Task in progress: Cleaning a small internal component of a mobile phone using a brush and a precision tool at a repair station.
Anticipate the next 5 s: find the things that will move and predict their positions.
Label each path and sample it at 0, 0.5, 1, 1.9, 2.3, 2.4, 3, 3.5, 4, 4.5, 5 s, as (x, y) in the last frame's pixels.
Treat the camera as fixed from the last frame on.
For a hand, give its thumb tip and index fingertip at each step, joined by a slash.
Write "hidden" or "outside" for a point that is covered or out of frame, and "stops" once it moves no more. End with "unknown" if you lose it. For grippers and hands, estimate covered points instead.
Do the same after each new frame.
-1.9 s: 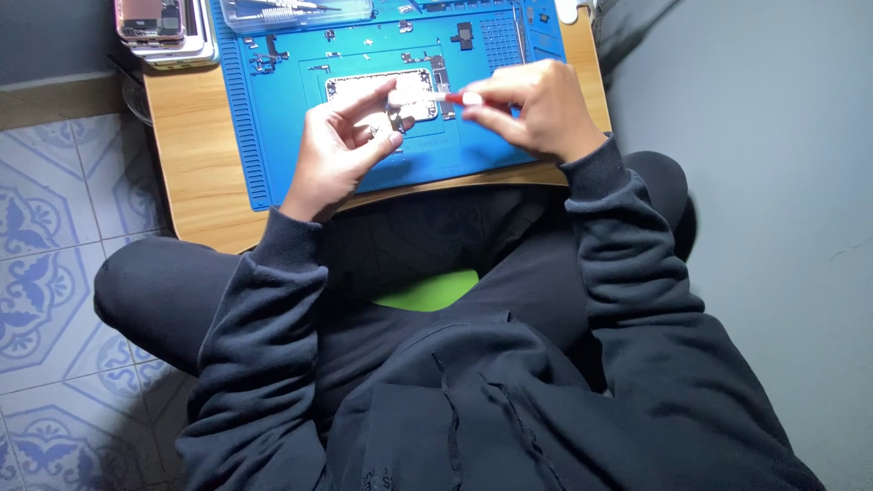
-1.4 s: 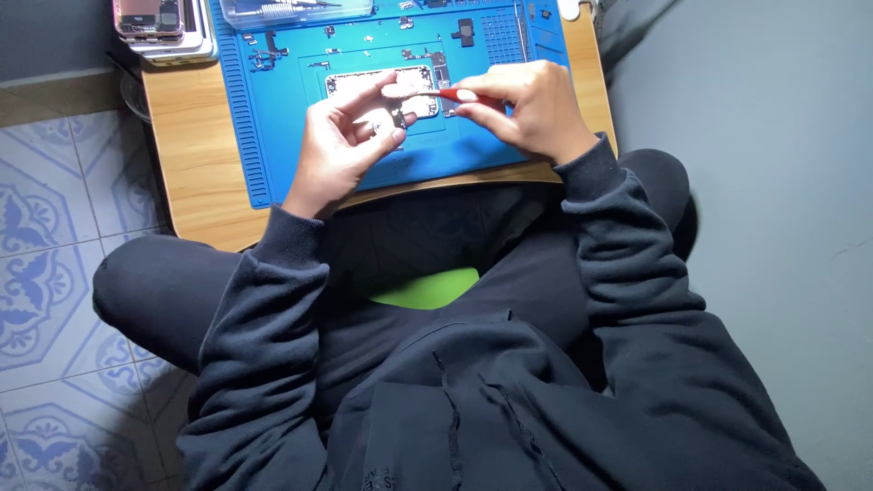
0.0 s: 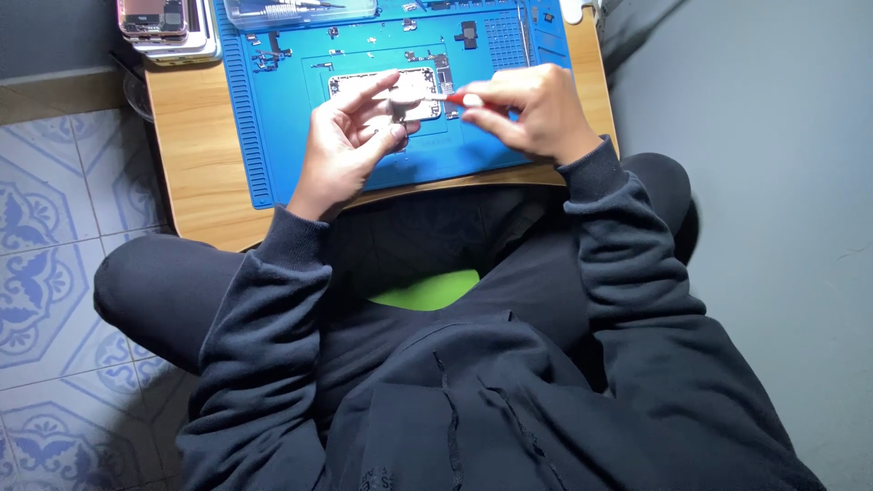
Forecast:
red and white toothbrush: (454, 98) (456, 91) (456, 87) (457, 89) (451, 115) (455, 96) (454, 91) (454, 100) (454, 105) (450, 114) (452, 102)

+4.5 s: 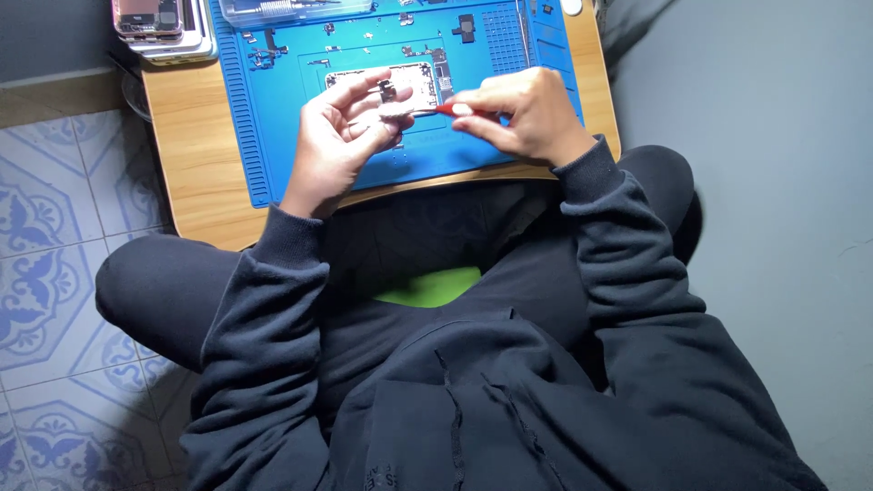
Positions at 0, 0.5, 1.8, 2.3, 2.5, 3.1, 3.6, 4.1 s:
red and white toothbrush: (446, 109) (448, 97) (446, 96) (447, 105) (446, 106) (446, 103) (448, 105) (452, 70)
left hand: (401, 123)/(392, 75) (402, 122)/(391, 73) (406, 126)/(396, 74) (402, 128)/(395, 77) (402, 128)/(396, 76) (402, 129)/(395, 78) (401, 127)/(394, 75) (398, 111)/(381, 54)
right hand: (453, 117)/(452, 103) (452, 114)/(452, 97) (453, 109)/(450, 91) (453, 112)/(446, 93) (451, 118)/(449, 104) (454, 114)/(452, 99) (453, 121)/(455, 110) (445, 107)/(436, 95)

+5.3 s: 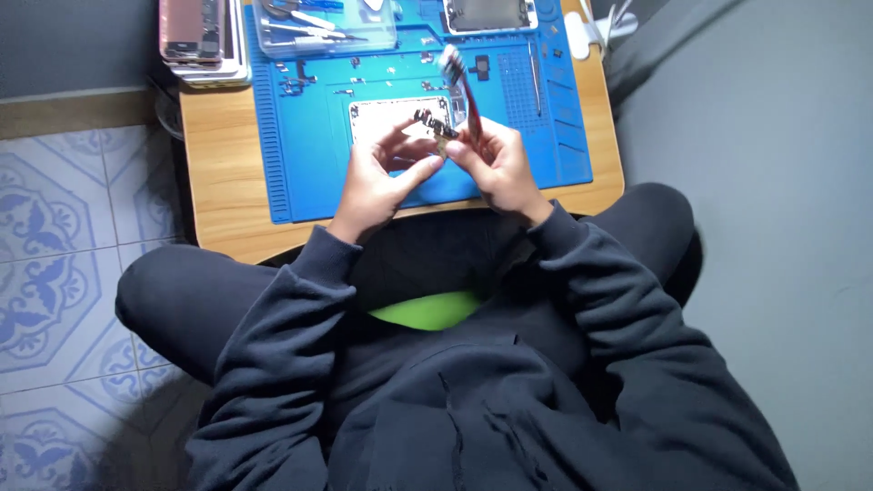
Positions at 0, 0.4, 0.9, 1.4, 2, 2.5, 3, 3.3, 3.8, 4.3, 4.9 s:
red and white toothbrush: (469, 101) (480, 97) (470, 119) (446, 134) (442, 132) (456, 129) (451, 127) (469, 106) (464, 127) (471, 104) (439, 139)
small black phone flex cable component: (435, 127) (445, 128) (451, 142) (391, 126) (384, 123) (378, 115) (379, 122) (395, 127) (441, 152) (427, 138) (391, 127)
left hand: (438, 166)/(419, 115) (449, 143)/(447, 112) (446, 144)/(451, 135) (392, 119)/(394, 120) (379, 109)/(384, 120) (361, 102)/(367, 118) (364, 108)/(369, 125) (377, 113)/(383, 129) (447, 161)/(438, 134) (426, 136)/(421, 126) (391, 128)/(385, 128)
right hand: (439, 143)/(444, 150) (456, 137)/(463, 139) (454, 147)/(458, 147) (459, 141)/(447, 130) (458, 137)/(451, 123) (462, 137)/(452, 123) (464, 138)/(459, 121) (479, 119)/(470, 106) (445, 157)/(451, 159) (482, 125)/(467, 112) (451, 148)/(443, 135)

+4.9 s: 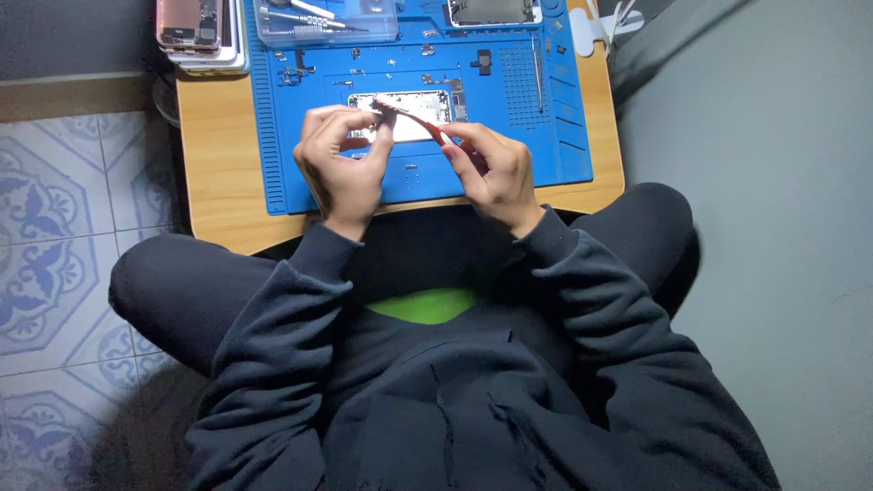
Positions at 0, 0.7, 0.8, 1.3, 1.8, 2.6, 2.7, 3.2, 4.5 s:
right hand: (445, 140)/(438, 127) (450, 137)/(447, 131) (449, 140)/(448, 135) (450, 139)/(445, 134) (452, 145)/(452, 139) (459, 143)/(456, 130) (455, 145)/(453, 131) (462, 145)/(463, 131) (458, 150)/(456, 138)

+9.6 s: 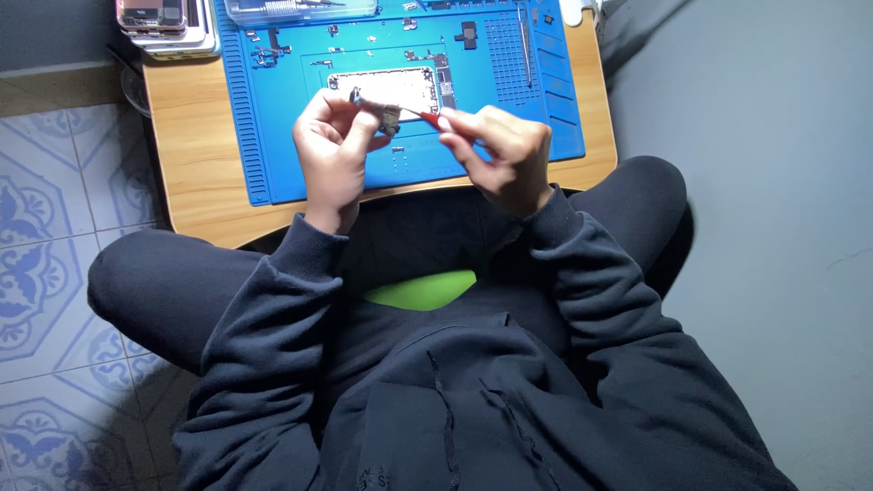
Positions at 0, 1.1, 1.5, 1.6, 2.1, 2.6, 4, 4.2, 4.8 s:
red and white toothbrush: (431, 120) (448, 106) (443, 120) (451, 109) (449, 110) (454, 105) (447, 125) (449, 121) (446, 112)
small black phone flex cable component: (378, 115) (387, 103) (391, 112) (395, 106) (394, 107) (395, 106) (391, 116) (390, 109) (389, 104)
left hand: (377, 104)/(367, 109) (398, 115)/(380, 75) (399, 124)/(387, 80) (405, 124)/(388, 80) (406, 127)/(391, 83) (406, 125)/(390, 82) (407, 129)/(392, 83) (405, 127)/(391, 82) (400, 118)/(377, 72)
right hand: (447, 130)/(447, 112) (456, 128)/(455, 108) (455, 132)/(455, 115) (460, 124)/(458, 111) (459, 127)/(458, 113) (464, 121)/(462, 110) (460, 131)/(459, 117) stops

